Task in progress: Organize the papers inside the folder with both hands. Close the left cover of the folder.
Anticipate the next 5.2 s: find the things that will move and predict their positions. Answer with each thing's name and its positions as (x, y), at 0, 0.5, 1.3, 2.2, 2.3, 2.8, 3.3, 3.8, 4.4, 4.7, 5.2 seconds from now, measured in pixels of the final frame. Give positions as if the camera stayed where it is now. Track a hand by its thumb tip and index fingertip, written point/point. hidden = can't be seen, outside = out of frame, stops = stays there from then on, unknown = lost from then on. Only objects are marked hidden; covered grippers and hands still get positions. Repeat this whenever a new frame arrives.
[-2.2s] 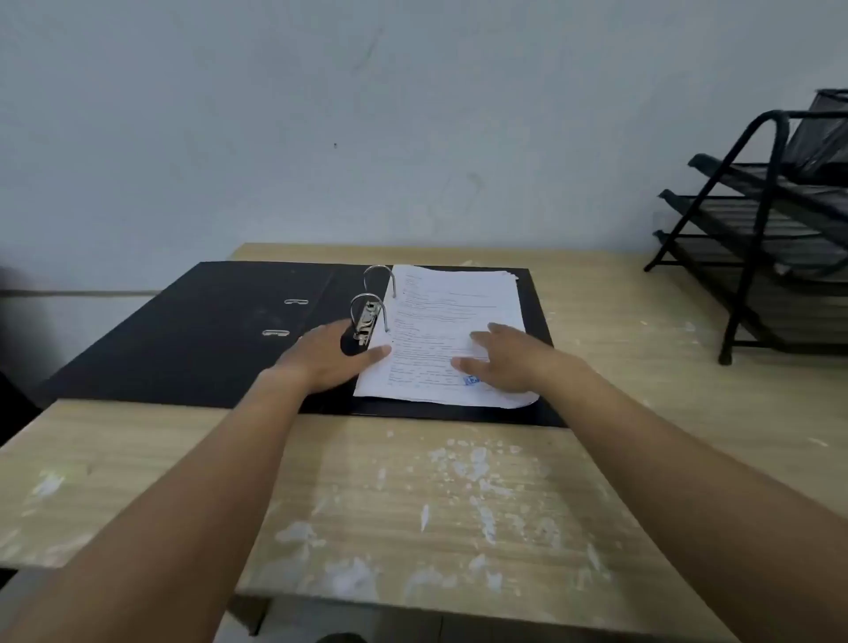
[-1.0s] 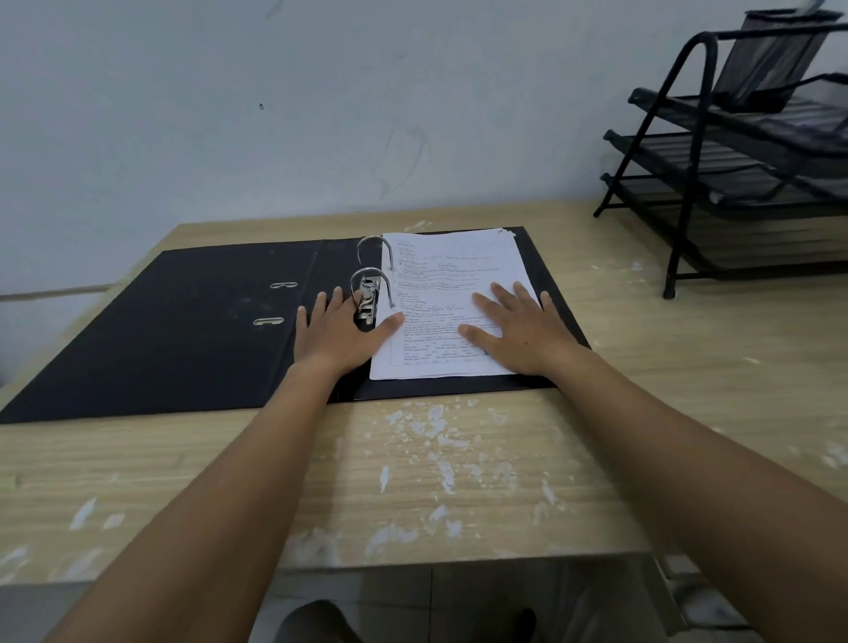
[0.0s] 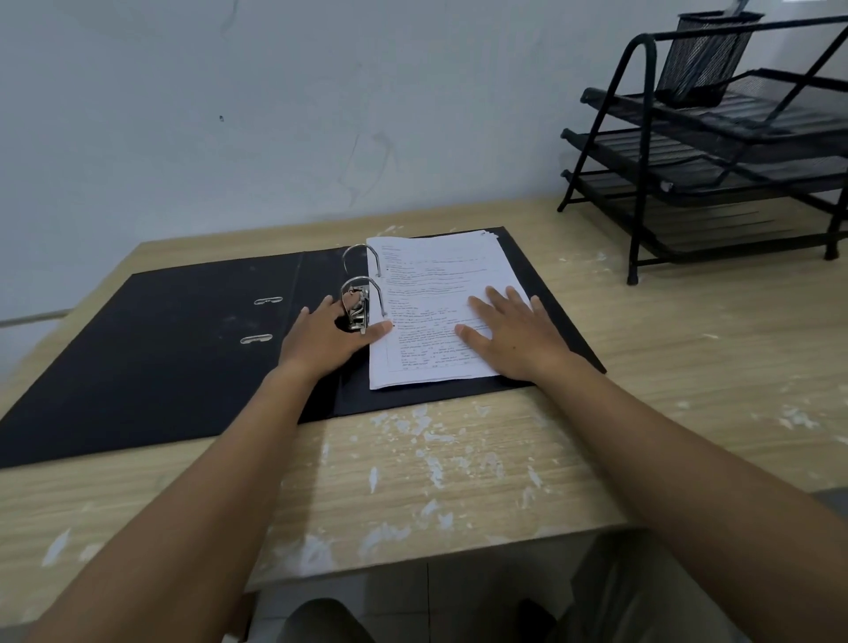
black lever arch binder with papers: (337, 321) (379, 327) (387, 337) (396, 351) (396, 351) (396, 351) (391, 347) (388, 344) (388, 344) (391, 341) (391, 337)
left hand: (389, 324)/(358, 292) (440, 331)/(404, 296) (446, 347)/(414, 313) (206, 428)/(147, 396) (189, 438)/(136, 420) (162, 435)/(93, 422) (118, 414)/(55, 405) (101, 397)/(41, 377) (85, 396)/(75, 399) (78, 380)/(84, 369) (55, 301)/(64, 283)
right hand: (459, 327)/(472, 294) (513, 336)/(522, 302) (533, 345)/(540, 311) (268, 434)/(288, 358) (257, 453)/(281, 371) (253, 468)/(284, 384) (246, 468)/(277, 384) (231, 465)/(256, 378) (259, 431)/(243, 370) (296, 426)/(252, 362) (269, 404)/(259, 333)

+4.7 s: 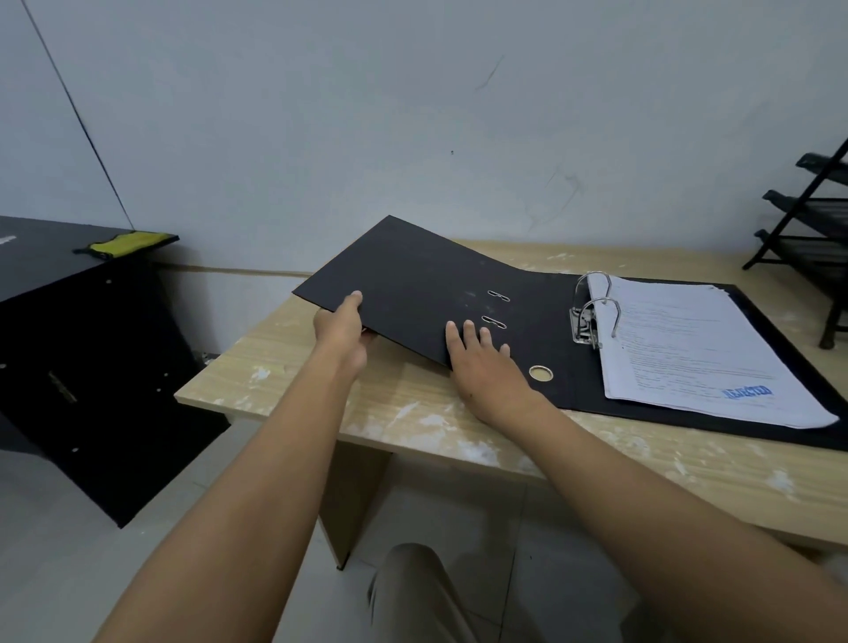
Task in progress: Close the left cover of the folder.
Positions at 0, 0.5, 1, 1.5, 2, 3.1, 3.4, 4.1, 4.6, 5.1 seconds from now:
black lever arch binder with papers: (562, 331) (567, 326) (590, 317) (608, 321) (612, 320) (662, 295) (674, 287) (678, 309) (686, 321) (670, 335)
left hand: (364, 297)/(362, 294) (385, 243)/(392, 234) (446, 200)/(460, 194) (519, 186)/(532, 195) (532, 234)/(545, 240) (685, 308)/(695, 263) (698, 318)/(713, 275) (581, 342)/(626, 300) (589, 343)/(644, 310) (602, 348)/(652, 323)
right hand: (475, 373)/(456, 318) (466, 348)/(468, 299) (497, 347)/(495, 291) (508, 338)/(518, 287) (485, 345)/(512, 300) (737, 399)/(767, 323) (810, 323)/(790, 251) (818, 324)/(750, 278) (844, 384)/(770, 320) (827, 416)/(756, 351)

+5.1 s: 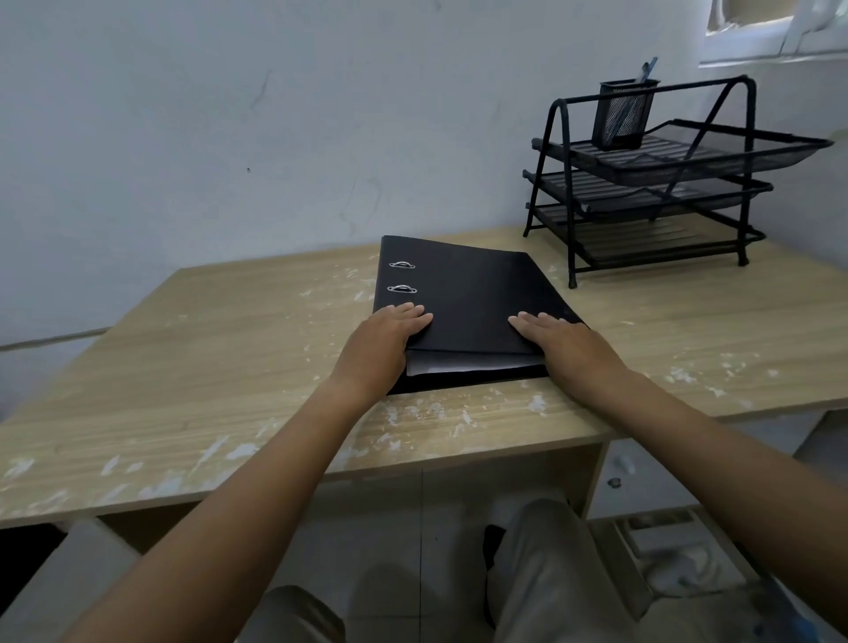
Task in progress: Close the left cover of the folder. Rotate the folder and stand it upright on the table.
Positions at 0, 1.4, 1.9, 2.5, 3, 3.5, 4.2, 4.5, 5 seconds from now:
black lever arch binder with papers: (466, 305) (463, 304) (459, 308) (441, 312) (420, 320) (424, 311) (423, 309) (418, 306) (399, 288)
left hand: (392, 332)/(429, 299) (424, 297)/(408, 278) (430, 285)/(405, 257) (411, 290)/(385, 272) (398, 293)/(362, 280) (397, 293)/(359, 280) (344, 340)/(361, 274) (345, 338)/(359, 274) (375, 340)/(359, 282)
right hand: (562, 341)/(511, 303) (483, 319)/(492, 299) (483, 312)/(488, 292) (476, 304)/(465, 290) (459, 293)/(448, 284) (393, 321)/(415, 311) (373, 363)/(406, 302) (390, 359)/(404, 299) (463, 325)/(434, 280)

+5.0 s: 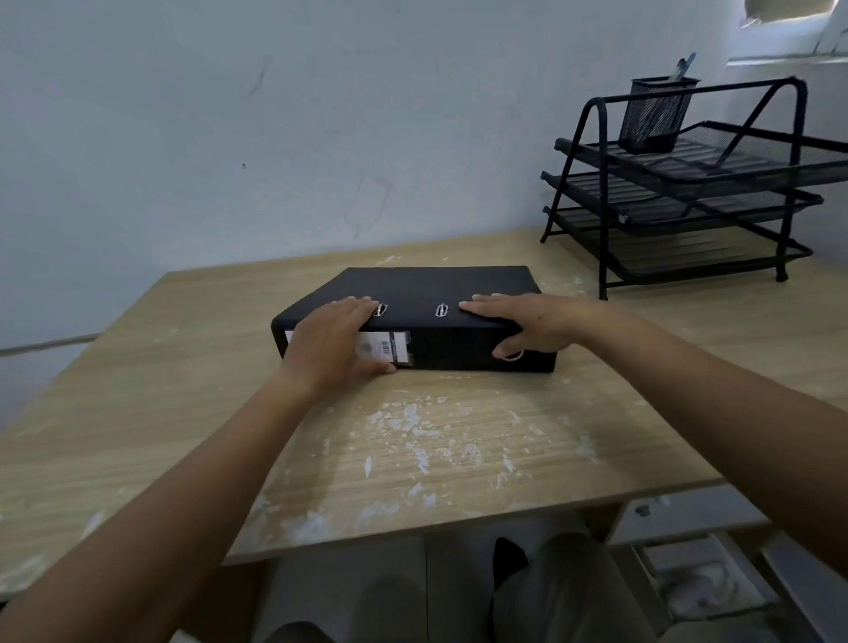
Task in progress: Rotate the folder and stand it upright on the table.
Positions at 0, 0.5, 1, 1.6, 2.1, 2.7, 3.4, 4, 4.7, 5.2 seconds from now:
black lever arch binder with papers: (421, 308) (418, 308) (420, 309) (421, 307) (428, 254) (357, 224) (247, 242) (222, 235) (68, 222) (88, 218)
left hand: (395, 366)/(375, 299) (401, 369)/(380, 304) (404, 369)/(382, 300) (421, 362)/(405, 290) (396, 338)/(362, 273) (377, 310)/(314, 258) (323, 318)/(242, 286) (303, 327)/(235, 302) (160, 303)/(93, 283) (158, 294)/(94, 267)
right hand: (495, 351)/(460, 299) (492, 335)/(486, 284) (511, 312)/(552, 284) (517, 289)/(526, 290) (488, 184)/(523, 192) (347, 96)/(472, 45) (159, 198)/(260, 114) (132, 192)/(207, 115) outside/(38, 122) (21, 198)/(79, 133)

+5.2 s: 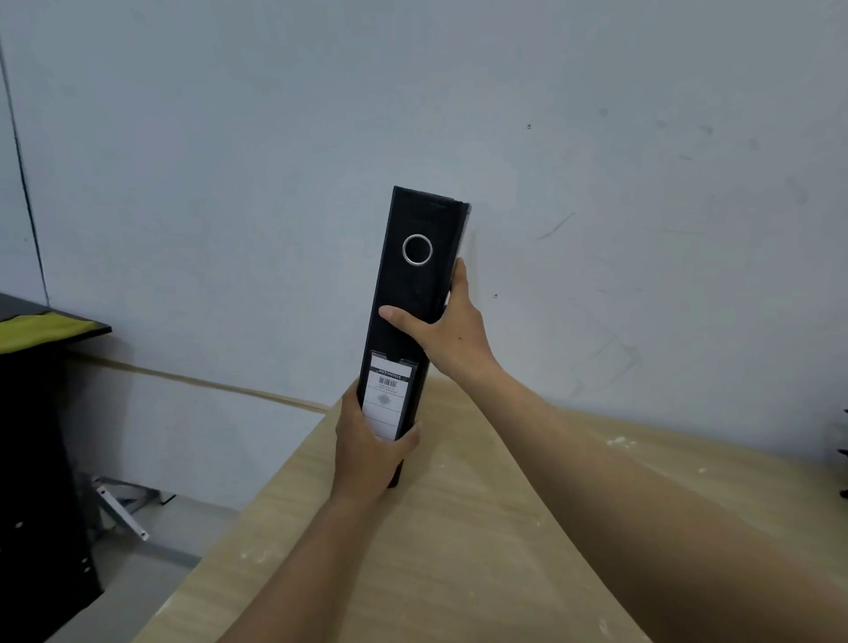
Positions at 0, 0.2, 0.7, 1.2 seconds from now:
black lever arch binder with papers: (405, 334) (402, 327) (390, 325) (390, 323)
right hand: (379, 308)/(438, 257) (375, 305)/(437, 252) (358, 308)/(416, 266) (360, 303)/(410, 270)

